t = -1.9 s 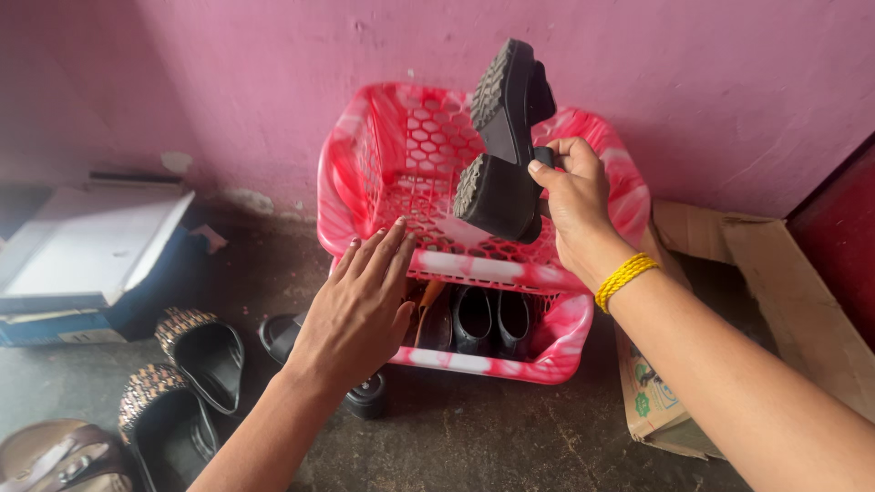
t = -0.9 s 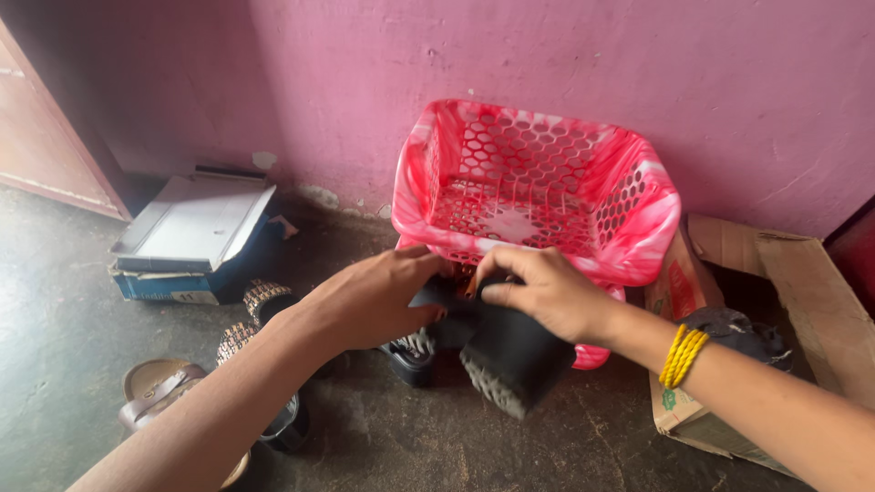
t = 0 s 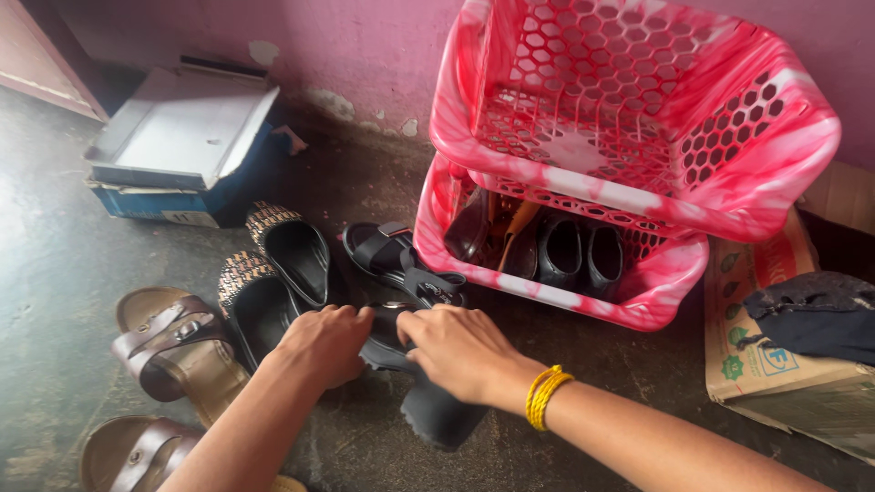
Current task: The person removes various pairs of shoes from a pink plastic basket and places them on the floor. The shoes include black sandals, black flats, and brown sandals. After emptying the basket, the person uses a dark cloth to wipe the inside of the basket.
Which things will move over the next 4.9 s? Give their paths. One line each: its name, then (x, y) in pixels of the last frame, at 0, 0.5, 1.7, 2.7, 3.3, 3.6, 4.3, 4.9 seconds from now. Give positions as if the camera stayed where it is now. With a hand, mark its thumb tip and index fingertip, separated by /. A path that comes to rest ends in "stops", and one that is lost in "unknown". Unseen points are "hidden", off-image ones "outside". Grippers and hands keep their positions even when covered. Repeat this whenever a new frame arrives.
black block-heel sandal: (417, 376) (402, 340) (361, 319) (346, 271) stops
black shoe with beaded toe: (293, 253) (300, 252) (276, 250) (262, 243) stops
left hand: (356, 359)/(358, 328) (300, 356)/(304, 350) (289, 355)/(287, 349) (390, 232)/(388, 201) (500, 220)/(496, 164) (439, 213)/(423, 172) (440, 251)/(431, 195) (456, 258)/(427, 215)
right hand: (413, 354)/(418, 340) (447, 368)/(432, 363) (417, 413)/(373, 356) (475, 292)/(444, 269) (644, 188)/(664, 132) (551, 187)/(568, 150) (539, 196)/(544, 183) (572, 175)/(565, 143)

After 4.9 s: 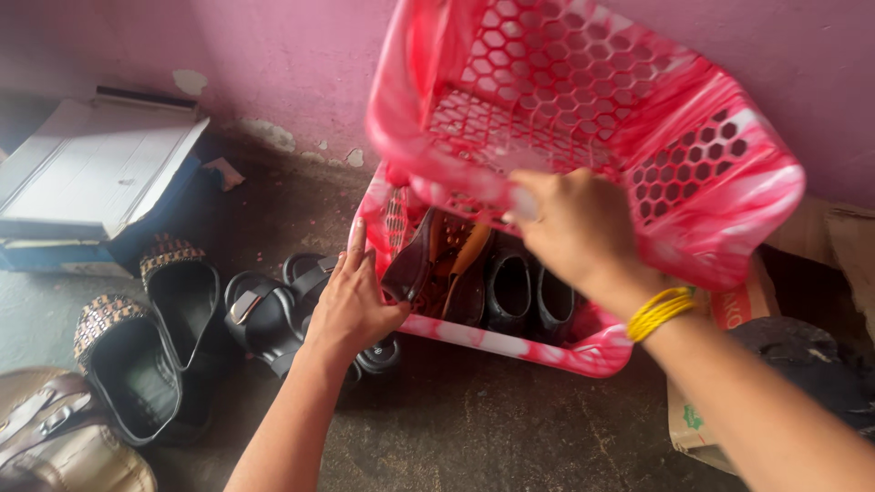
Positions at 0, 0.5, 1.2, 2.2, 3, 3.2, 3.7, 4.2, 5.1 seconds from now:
pink plastic basket: (574, 130) (543, 131) (517, 144) (585, 90) outside outside outside outside outside
dark cloth: (800, 366) (800, 366) (800, 366) (800, 366) (800, 366) (800, 366) (800, 366) (800, 366) (860, 371)
left hand: (402, 305)/(369, 256) (431, 326)/(411, 264) (515, 359)/(546, 334) (509, 356)/(540, 328) (626, 368)/(661, 315) (695, 382)/(718, 335) (695, 401)/(751, 359) (633, 411)/(690, 353) (625, 431)/(670, 382)
right hand: (518, 214)/(509, 180) (560, 255)/(547, 223) (696, 284)/(644, 247) (766, 243)/(752, 215) outside outside outside outside outside

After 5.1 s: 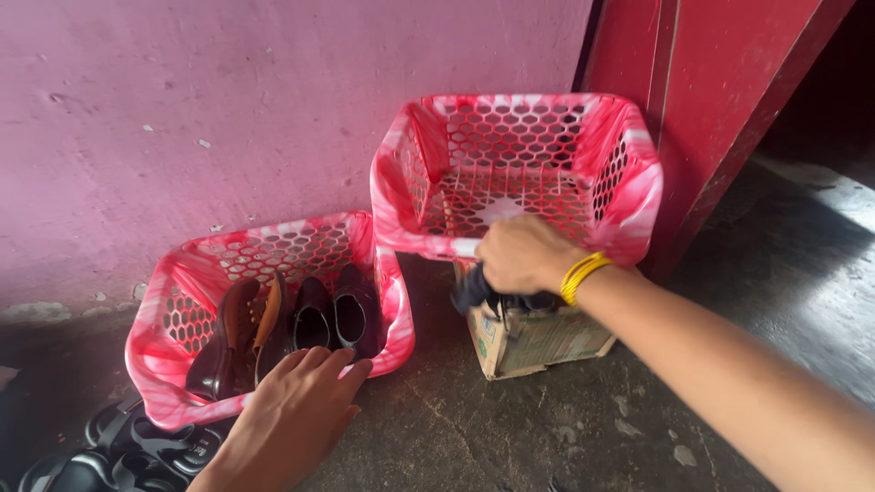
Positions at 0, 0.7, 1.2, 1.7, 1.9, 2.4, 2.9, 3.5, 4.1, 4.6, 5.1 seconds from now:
black block-heel sandal: (93, 473) (93, 473) (93, 473) (93, 473) (93, 473) (93, 473) outside outside outside stops
black block-heel sandal: (150, 437) (150, 437) (150, 437) (150, 437) (150, 437) (103, 451) (83, 439) stops
pink plastic basket: (271, 317) (271, 317) (271, 317) (271, 317) (271, 317) (263, 311) (279, 322) (289, 321) (289, 319) (276, 316) (255, 319)
dark cloth: (492, 290) (447, 160) (472, 287) (463, 292) stops
left hand: (348, 415)/(365, 364) (337, 403)/(339, 370) (271, 462)/(269, 411) outside outside/(248, 466) outside/(203, 480) outside outside outside/(193, 453) (197, 469)/(178, 423) (237, 444)/(219, 397)
right hand: (496, 261)/(504, 262) (480, 74)/(498, 44) (478, 233)/(472, 213) (344, 291)/(335, 270) (299, 357)/(291, 347) (283, 390)/(274, 386) (319, 400)/(304, 392) (320, 397)/(313, 390) (324, 394)/(314, 390) (301, 390)/(293, 388) (287, 386)/(279, 372)

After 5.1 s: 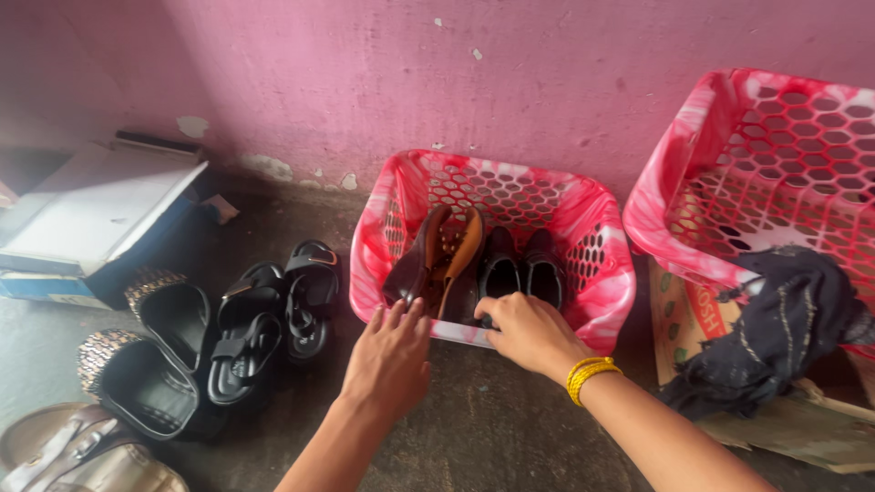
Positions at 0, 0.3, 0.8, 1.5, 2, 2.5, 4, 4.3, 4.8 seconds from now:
black leather loafer: (543, 269) (540, 271) (549, 275) (531, 205) (456, 369) (413, 414) (399, 384) stops
black leather loafer: (499, 267) (499, 267) (499, 267) (499, 267) (499, 267) (499, 267) (499, 267) (499, 267) (513, 281)
left hand: (424, 366)/(421, 313) (482, 392)/(477, 325) (471, 404)/(484, 322) (421, 359)/(428, 285) (406, 379)/(421, 362) (387, 413)/(388, 409) (446, 377)/(466, 317) (448, 367)/(466, 320) (443, 381)/(472, 322)
right hand: (486, 334)/(480, 315) (529, 326)/(524, 299) (541, 325)/(548, 302) (581, 274)/(584, 255) (511, 384)/(508, 378) (476, 443)/(466, 418) (545, 321)/(544, 298) (508, 321)/(513, 291) (516, 318)/(530, 317)

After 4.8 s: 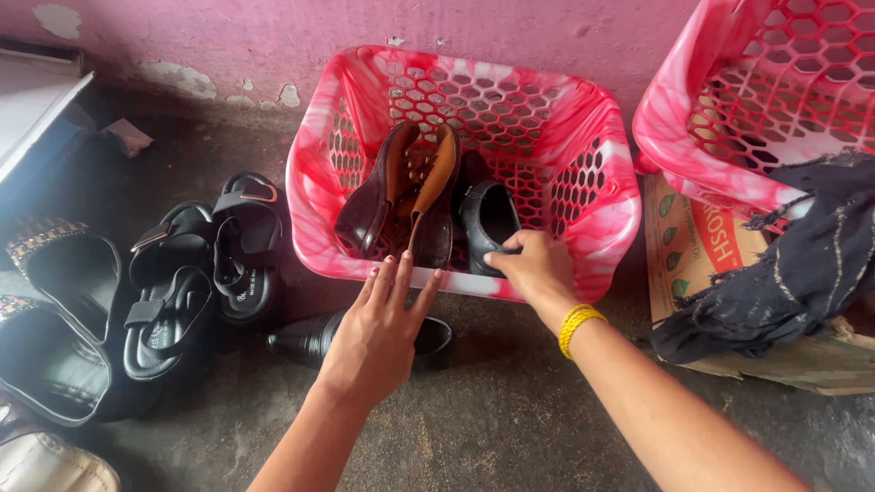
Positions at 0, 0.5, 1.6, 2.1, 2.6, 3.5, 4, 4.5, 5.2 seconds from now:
black leather loafer: (355, 340) (355, 340) (185, 374) (175, 488) outside outside stops
black leather loafer: (485, 216) (500, 158) (335, 397) (330, 370) (343, 364) (239, 457) (220, 449) stops
left hand: (405, 333)/(436, 265) (408, 322)/(426, 247) (294, 361)/(306, 341) (182, 474)/(194, 483) (200, 491)/(225, 480) (267, 473)/(288, 429) (256, 446)/(279, 417) (258, 453)/(286, 421) (283, 423)/(290, 402)
right hand: (489, 258)/(505, 256) (524, 225)/(535, 218) (395, 437)/(387, 393) (400, 439)/(381, 399) (430, 421)/(395, 389) outside (435, 399)/(395, 357) (478, 344)/(453, 301) (475, 314)/(477, 284)

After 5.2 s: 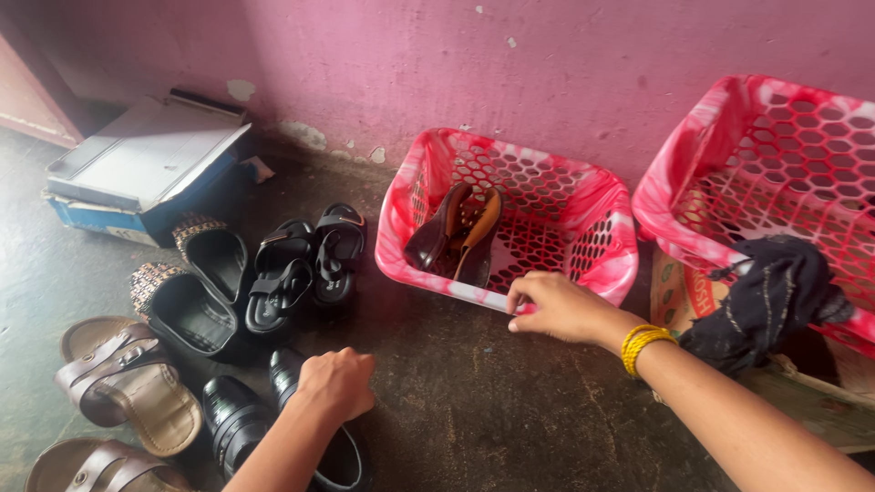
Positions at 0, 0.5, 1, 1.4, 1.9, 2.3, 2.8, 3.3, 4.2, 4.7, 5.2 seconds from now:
brown heeled sandal: (437, 227) (437, 227) (437, 227) (437, 227) (437, 227) (437, 235) (437, 235) (437, 235) (488, 205) (474, 332) (415, 372)
left hand: (357, 393)/(362, 380) (424, 330)/(434, 289) (435, 317)/(436, 309) (432, 305)/(435, 303) (421, 279)/(429, 275) (418, 283)/(429, 279) (419, 286)/(430, 282) (419, 288)/(429, 284) (378, 292)/(384, 283) (442, 302)/(456, 259) (405, 359)/(419, 344)
right hand: (513, 328)/(516, 308) (494, 287)/(487, 276) (482, 320)/(451, 287) (473, 296)/(455, 282) (468, 263)/(456, 250) (453, 253)/(450, 250) (442, 248)/(446, 251) (457, 237)/(463, 244) (517, 187)/(525, 200) (459, 298)/(479, 290) (444, 357)/(444, 353)

